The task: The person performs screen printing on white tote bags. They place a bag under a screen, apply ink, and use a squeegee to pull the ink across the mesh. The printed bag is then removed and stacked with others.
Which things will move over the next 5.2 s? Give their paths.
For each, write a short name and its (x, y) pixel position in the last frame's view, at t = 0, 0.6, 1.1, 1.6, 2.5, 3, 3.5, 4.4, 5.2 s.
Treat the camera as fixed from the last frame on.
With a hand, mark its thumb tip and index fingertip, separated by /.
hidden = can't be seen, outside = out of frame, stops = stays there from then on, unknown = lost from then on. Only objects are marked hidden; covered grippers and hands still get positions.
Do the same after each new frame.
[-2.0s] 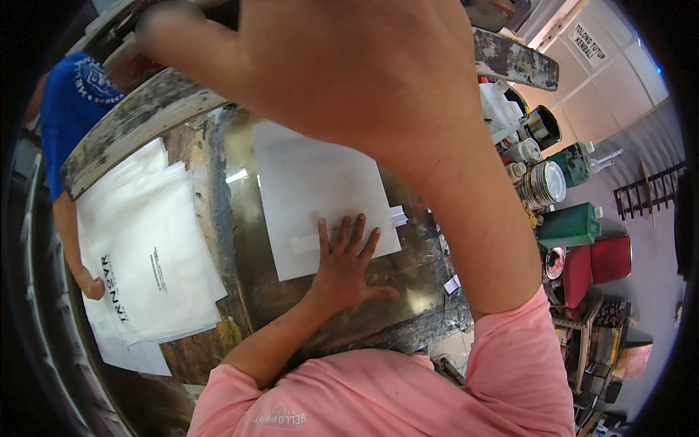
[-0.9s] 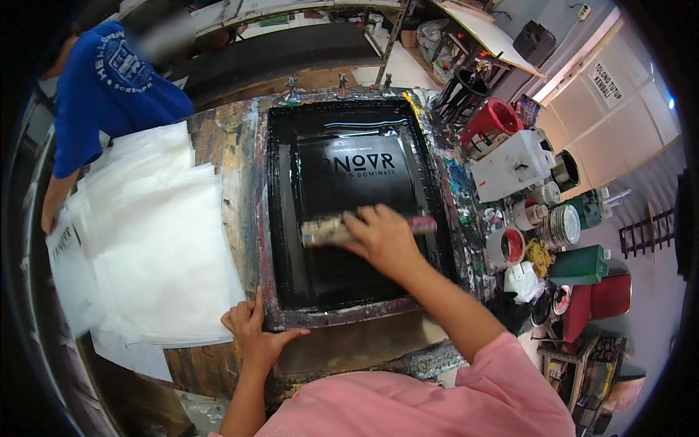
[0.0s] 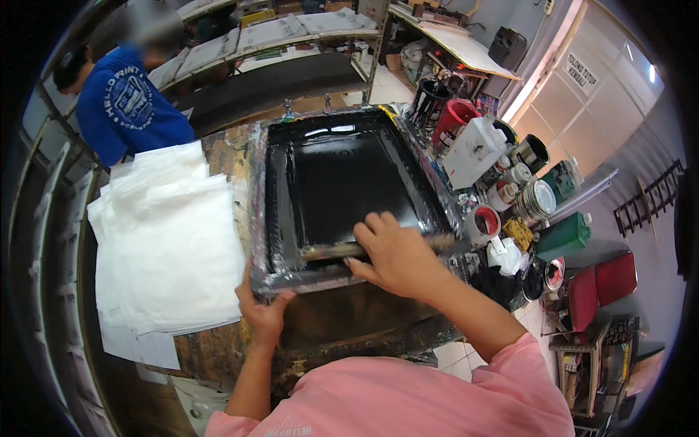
wooden screen printing frame: (344, 191) (327, 98) (301, 127) (306, 144) (317, 116) (344, 183) (346, 204) (345, 203) (319, 117)
wooden squeegee: (377, 248) (354, 61) (351, 86) (353, 104) (371, 87) (378, 195) (364, 250) (362, 225) (337, 93)
white tote bag: hidden (348, 226) (279, 231) (195, 255) (195, 255) (195, 255) (195, 255) hidden hidden
white tote bag: hidden hidden hidden hidden (351, 212) (346, 262) hidden hidden (348, 213)
left hand: (295, 289)/(248, 259) (292, 161)/(286, 151) (188, 222)/(190, 229) (264, 313)/(226, 273) (419, 286)/(395, 228) (277, 267)/(236, 222) (307, 316)/(266, 278) (304, 307)/(259, 270) (291, 155)/(282, 147)
right hand: (350, 259)/(364, 238) (319, 71)/(349, 60) (326, 80)/(349, 58) (332, 104)/(359, 90) (311, 62)/(354, 78) (338, 213)/(353, 171) (350, 266)/(346, 240) (339, 238)/(350, 222) (326, 82)/(365, 95)

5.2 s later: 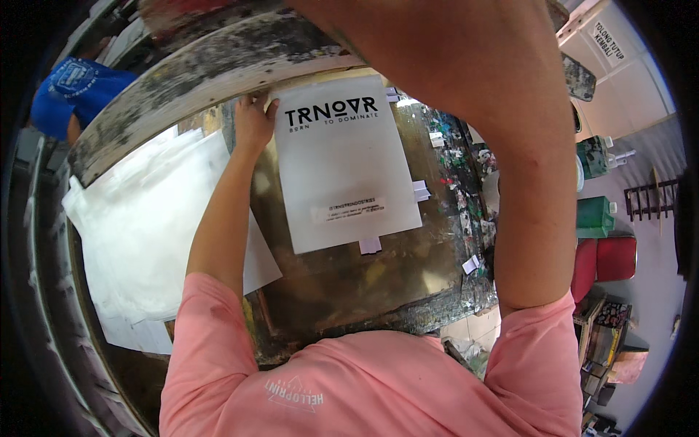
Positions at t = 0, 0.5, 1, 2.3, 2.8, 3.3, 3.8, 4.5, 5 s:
wooden screen printing frame: (284, 49) (283, 78) (285, 119) (339, 145) (344, 154) (342, 155) (345, 144) (310, 16) (265, 50)
wooden squeegee: (317, 5) outside (367, 40) (384, 189) (368, 217) (331, 70) (374, 217) outside outside
white tote bag: (344, 164) (274, 173) (153, 224) (153, 224) (153, 224) hidden hidden hidden hidden
white tote bag: hidden hidden hidden (336, 262) hidden hidden hidden (345, 161) (286, 186)
left hand: (274, 96)/(263, 88) (169, 174)/(173, 176) (219, 277)/(187, 256) (269, 262)/(212, 208) (301, 287)/(251, 248) (301, 295)/(241, 248) (295, 276)/(239, 238) (271, 99)/(261, 92) (185, 167)/(188, 172)
right hand: outside/(372, 9) outside (317, 36)/outside (342, 214)/(353, 156) (351, 237)/(347, 207) (303, 80)/(317, 69) (344, 236)/(357, 209) outside outside

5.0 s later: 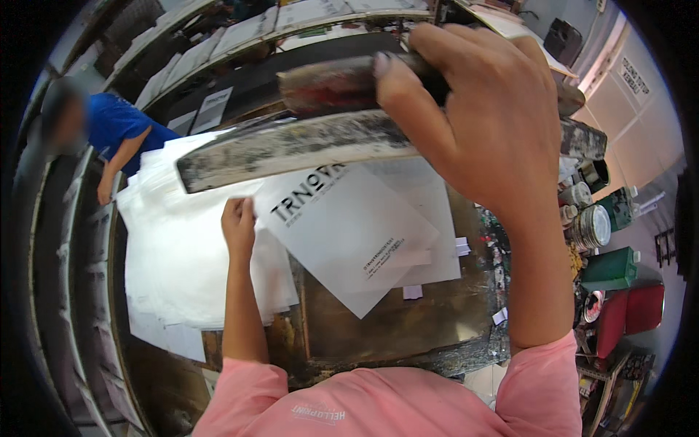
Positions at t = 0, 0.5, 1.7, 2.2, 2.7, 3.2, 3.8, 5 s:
wooden screen printing frame: (360, 133) (358, 166) (394, 190) (394, 206) (393, 206) (396, 201) (393, 159) (354, 162)
wooden squeegee: (426, 82) (436, 123) (445, 161) (416, 289) (390, 137) (417, 255) (438, 112) (435, 124)
white tote bag: (347, 232) (190, 287) (190, 287) (190, 287) (190, 287) (190, 287) hidden hidden
white tote bag: hidden hidden (414, 255) (414, 255) (414, 255) (414, 255) (414, 255) (174, 279)
left hand: (249, 198)/(251, 202) (242, 293)/(209, 269) (320, 262)/(276, 214) (340, 319)/(301, 278) (340, 327)/(293, 280) (337, 311)/(291, 271) (313, 157)/(311, 153) (193, 287)/(168, 292)
right hand: (392, 69)/(429, 61) (405, 116)/(436, 99) (376, 158)/(412, 99) (395, 305)/(392, 276) (365, 147)/(375, 137) (387, 267)/(403, 246) (358, 78)/(441, 114) (402, 119)/(435, 92)

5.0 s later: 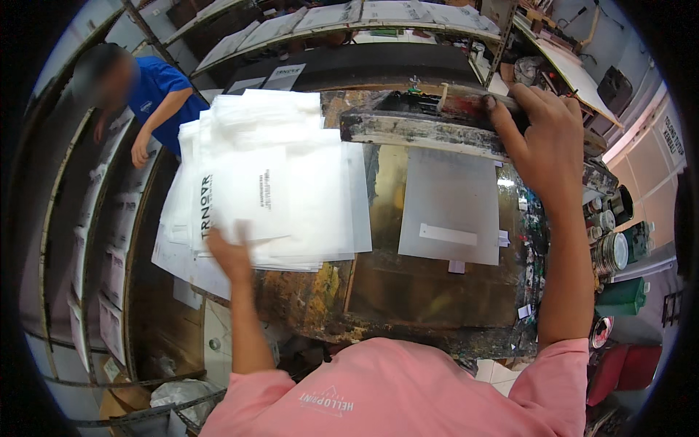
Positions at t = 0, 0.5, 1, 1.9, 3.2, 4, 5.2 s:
wooden screen printing frame: (453, 126) (489, 113) (492, 113) (449, 195) (481, 130) (460, 115) (494, 96)
wooden squeegee: (513, 113) (526, 91) (525, 92) (460, 220) (518, 112) (511, 95) (533, 83)
white tote bag: (240, 199) (357, 171) (357, 171) hidden hidden hidden hidden
white tote bag: hidden (438, 189) (460, 198) hidden (483, 198) (396, 204) (425, 134)
left hand: (242, 224)/(213, 223) (466, 294)/(461, 236) (481, 300)/(484, 244) (380, 289)/(353, 244) (362, 141)/(338, 118) (291, 187)/(291, 192) (490, 301)/(489, 242)
right hand: (495, 102)/(515, 93) (477, 63)/(520, 97) (484, 51)/(516, 90) (440, 229)/(446, 206) (476, 102)/(499, 101) (484, 77)/(503, 68) (489, 38)/(535, 98)

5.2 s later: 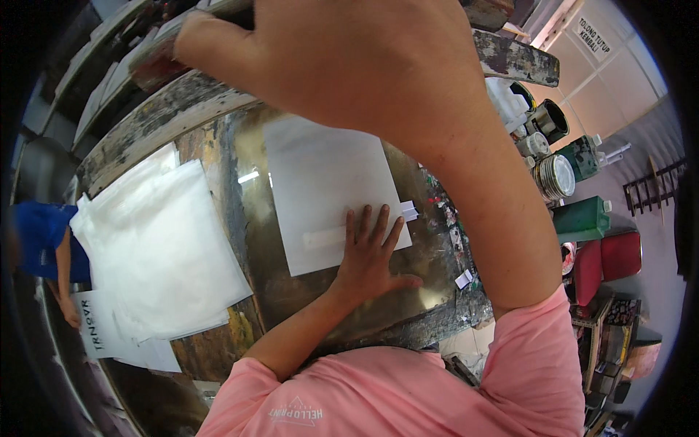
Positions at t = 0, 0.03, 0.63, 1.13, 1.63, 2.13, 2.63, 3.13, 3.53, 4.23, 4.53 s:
wooden screen printing frame: (235, 93) (228, 93) (329, 183) (330, 182) (328, 176) (314, 167) (240, 77) (229, 95) (234, 112) (226, 82) (242, 80)
wooden squeegee: (317, 16) (311, 18) (366, 250) (334, 165) (319, 112) (361, 234) (294, 3) (284, 14) (292, 42) hidden hidden
white tote bag: (333, 191) (333, 191) hidden hidden hidden hidden (335, 187) (253, 221) (136, 299) stops
white tote bag: hidden hidden hidden hidden hidden hidden hidden hidden hidden (311, 195) (328, 186)
left hand: (419, 283)/(394, 218) (418, 282)/(394, 217) (283, 296)/(242, 263) (295, 311)/(250, 273) (295, 313)/(242, 273) (256, 281)/(209, 247) (273, 132)/(265, 125) (178, 230)/(182, 236) (178, 312)/(148, 307) (404, 286)/(380, 218) (410, 293)/(394, 222)
right hand: (190, 0)/(335, 42) outside/(331, 38) (341, 274)/(343, 242) (312, 185)/(314, 163) (289, 127)/(306, 115) (322, 249)/(336, 219) (218, 23)/(291, 10) (225, 20)/(292, 2) (258, 43)/(311, 21) (215, 36)/(299, 29) (212, 32)/(311, 41)

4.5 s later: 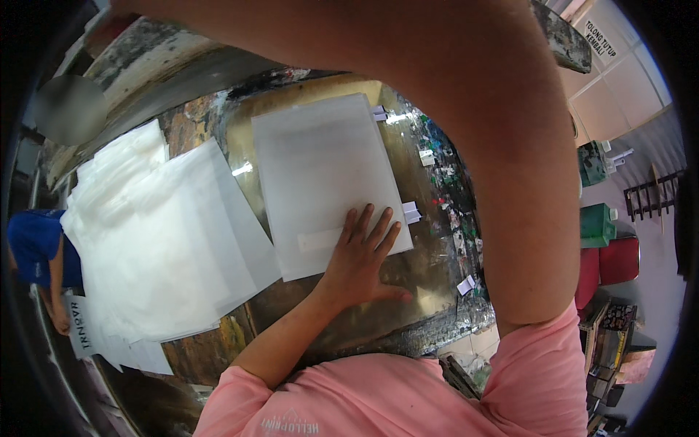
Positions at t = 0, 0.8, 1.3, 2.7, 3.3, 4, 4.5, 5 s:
wooden screen printing frame: (218, 60) (326, 186) (326, 176) (209, 32) (198, 100) (252, 96) (231, 67) (325, 179)
wooden squeegee: hidden (362, 261) (326, 140) outside outside (313, 5) (354, 187) (368, 256)
white tote bag: (325, 184) hidden hidden (325, 184) (203, 256) (132, 329) stops
white tote bag: hidden hidden hidden hidden hidden (307, 189) (330, 184) hidden
left hand: (410, 299)/(395, 224) (283, 304)/(232, 262) (292, 319)/(240, 278) (266, 118)/(256, 113) (148, 282)/(152, 283) (385, 294)/(363, 222) (397, 294)/(380, 220) (277, 300)/(231, 261)
right hand: (181, 2)/(310, 12) (332, 281)/(336, 253) (301, 160)/(306, 138) outside outside (184, 26)/outside outside (336, 281)/(341, 251)

